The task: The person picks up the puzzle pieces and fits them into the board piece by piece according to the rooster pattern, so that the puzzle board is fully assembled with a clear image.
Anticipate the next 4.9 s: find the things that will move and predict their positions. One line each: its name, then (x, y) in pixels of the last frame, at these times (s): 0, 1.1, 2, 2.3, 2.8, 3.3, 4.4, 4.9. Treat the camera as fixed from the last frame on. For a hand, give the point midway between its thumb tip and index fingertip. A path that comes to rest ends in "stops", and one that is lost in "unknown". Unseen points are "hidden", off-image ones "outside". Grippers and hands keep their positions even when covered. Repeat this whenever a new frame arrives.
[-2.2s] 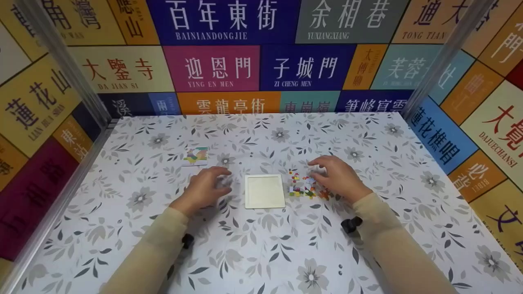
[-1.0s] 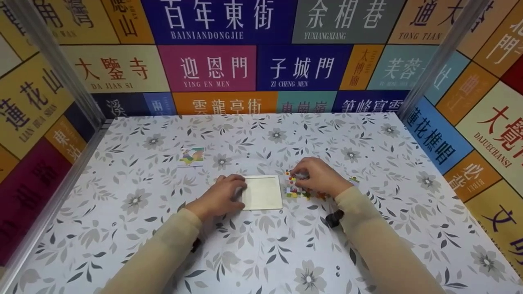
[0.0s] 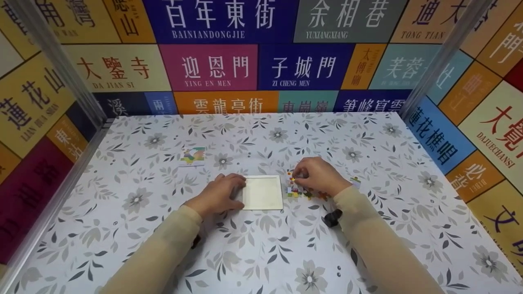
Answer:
yellow and red puzzle piece: (292, 175) (277, 180) (260, 184) (257, 185) (254, 184) stops
right hand: (299, 175) (285, 180) (269, 182) (267, 181) (265, 180) (261, 178) (272, 177) (284, 178)

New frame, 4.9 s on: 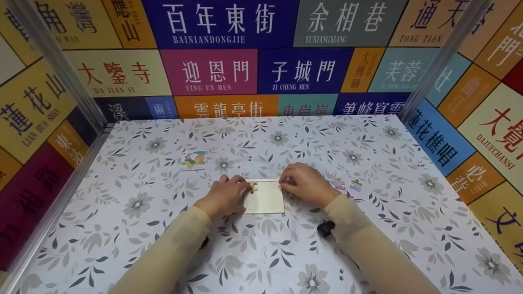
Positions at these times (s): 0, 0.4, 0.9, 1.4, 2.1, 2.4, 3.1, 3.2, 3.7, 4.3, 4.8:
light blue and pink puzzle piece: hidden hidden hidden hidden (308, 186) (308, 186) (309, 186) (309, 185) (303, 183) (293, 182) (285, 183)
right hand: (285, 181) (291, 180) (301, 179) (307, 179) (315, 180) (316, 181) (317, 180) (317, 180) (312, 181) (303, 181) (295, 181)

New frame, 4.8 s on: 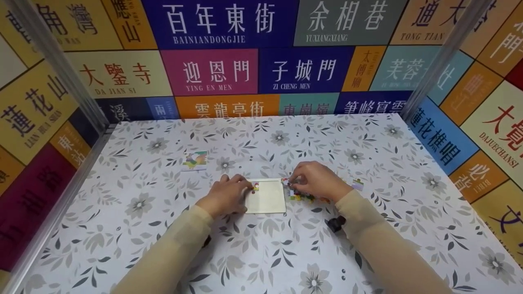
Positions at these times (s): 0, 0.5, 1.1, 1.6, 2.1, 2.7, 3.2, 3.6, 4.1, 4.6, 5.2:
light blue and pink puzzle piece: (286, 183) (277, 184) (269, 186) (263, 187) stops
right hand: (296, 180) (288, 182) (280, 184) (274, 184) (271, 185) (269, 186) (270, 188) (275, 185) (284, 183) (291, 178) (301, 175)

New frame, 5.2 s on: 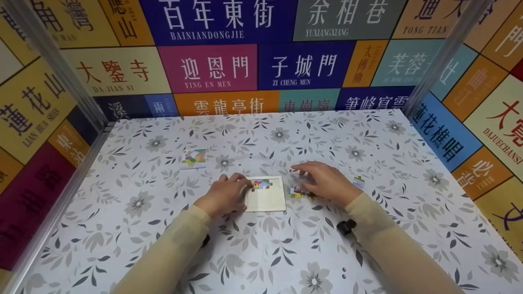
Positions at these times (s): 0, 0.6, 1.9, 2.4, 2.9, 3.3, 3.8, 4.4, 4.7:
green and orange puzzle piece: (327, 181) (327, 181) (327, 181) (327, 182) (326, 181) (324, 181) (320, 181) (312, 181) (308, 181)
right hand: (301, 172) (311, 170) (332, 174) (333, 177) (331, 179) (329, 179) (326, 180) (317, 180) (314, 179)

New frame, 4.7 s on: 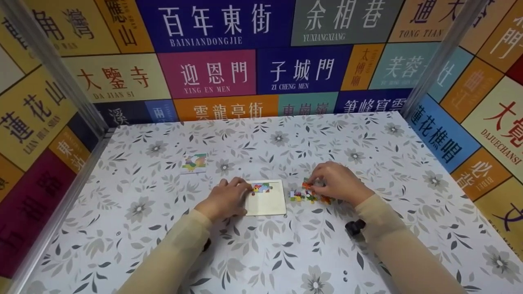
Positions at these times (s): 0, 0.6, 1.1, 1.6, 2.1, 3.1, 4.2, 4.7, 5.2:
green and orange puzzle piece: (308, 185) (299, 185) (292, 186) (284, 186) (278, 187) (273, 188) stops
right hand: (314, 182) (307, 183) (299, 184) (292, 185) (285, 186) (281, 186) (283, 186) (292, 183) (299, 185)

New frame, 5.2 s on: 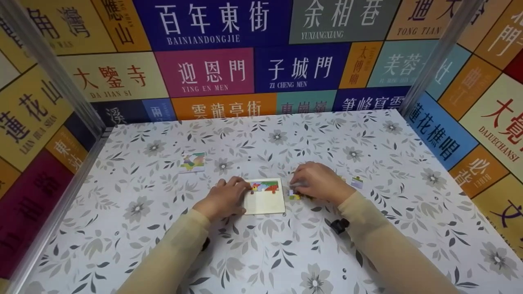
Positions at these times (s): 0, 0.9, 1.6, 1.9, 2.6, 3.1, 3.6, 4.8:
green, yellow and purple puzzle piece: (294, 194) (294, 194) (294, 195) (293, 194) (281, 196) (264, 197) (255, 198) (251, 197)
right hand: (298, 183) (300, 192) (301, 193) (300, 193) (288, 193) (272, 192) (264, 194) (258, 195)

